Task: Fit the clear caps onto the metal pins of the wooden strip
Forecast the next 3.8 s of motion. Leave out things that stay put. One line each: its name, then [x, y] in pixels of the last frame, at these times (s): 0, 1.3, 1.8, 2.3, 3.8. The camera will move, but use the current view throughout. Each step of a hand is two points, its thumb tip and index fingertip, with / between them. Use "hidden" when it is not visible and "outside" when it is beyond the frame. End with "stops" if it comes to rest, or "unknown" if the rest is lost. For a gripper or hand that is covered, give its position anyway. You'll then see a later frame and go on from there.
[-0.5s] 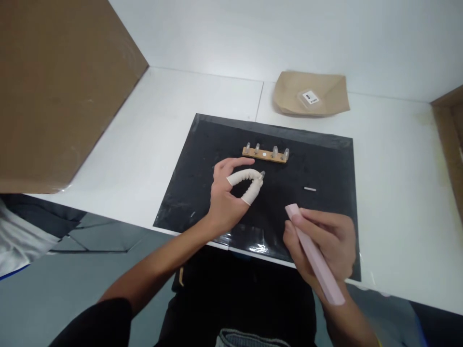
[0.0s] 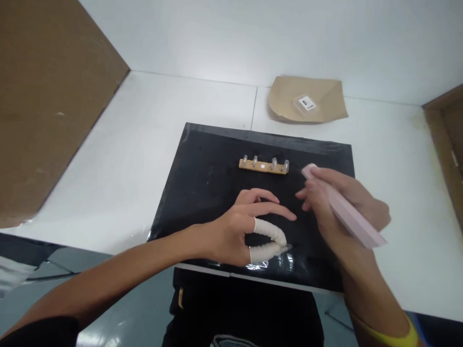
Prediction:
pink pen-shaped tool: [343, 206] [334, 202] [362, 218] [355, 214] [339, 206]
clear nail-shaped cap: [287, 248] [266, 172] [275, 162] stops
left hand: [279, 244]/[282, 251] [254, 175]/[257, 173] [259, 166]/[264, 164] [257, 169]/[264, 165] [249, 186]/[234, 154]
right hand: [307, 185]/[308, 170] [311, 183]/[318, 165] [332, 192]/[342, 181] [325, 191]/[332, 180] [315, 192]/[320, 175]

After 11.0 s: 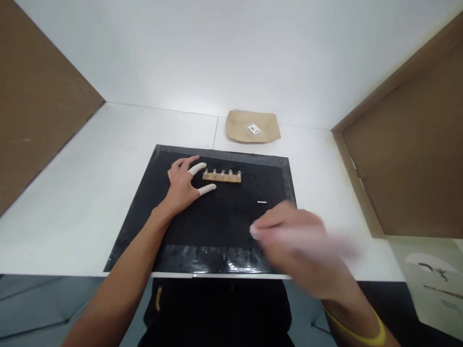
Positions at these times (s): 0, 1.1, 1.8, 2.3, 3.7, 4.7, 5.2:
pink pen-shaped tool: [304, 240] hidden [245, 221] [245, 217] [245, 215] [243, 213] [242, 211]
left hand: [212, 184]/[206, 166] [216, 186]/[215, 167] [215, 180]/[215, 177] [215, 182]/[217, 171] [223, 183]/[223, 175] [216, 184]/[214, 176] [212, 181]/[217, 181]

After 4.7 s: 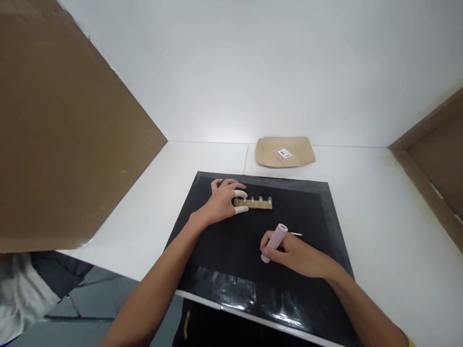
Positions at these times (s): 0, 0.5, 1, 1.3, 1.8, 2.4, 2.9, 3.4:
pink pen-shaped tool: [274, 243] [273, 241] [274, 240] [275, 240] [288, 236] [286, 234] [287, 235] outside
clear nail-shaped cap: [245, 199] [245, 199] [231, 236] [230, 240] [231, 243] [234, 240] stops
left hand: [246, 208]/[244, 200] [242, 204]/[247, 204] [230, 234]/[231, 233] [231, 244]/[233, 240] [234, 245]/[236, 242] [232, 244]/[235, 241] [225, 243]/[232, 241] [225, 245]/[232, 243]
right hand: [262, 252]/[264, 257] [261, 249]/[264, 256] [259, 248]/[264, 253] [258, 248]/[265, 251] [274, 241]/[272, 243] [272, 241]/[268, 235] [273, 247]/[275, 229] outside/[278, 339]

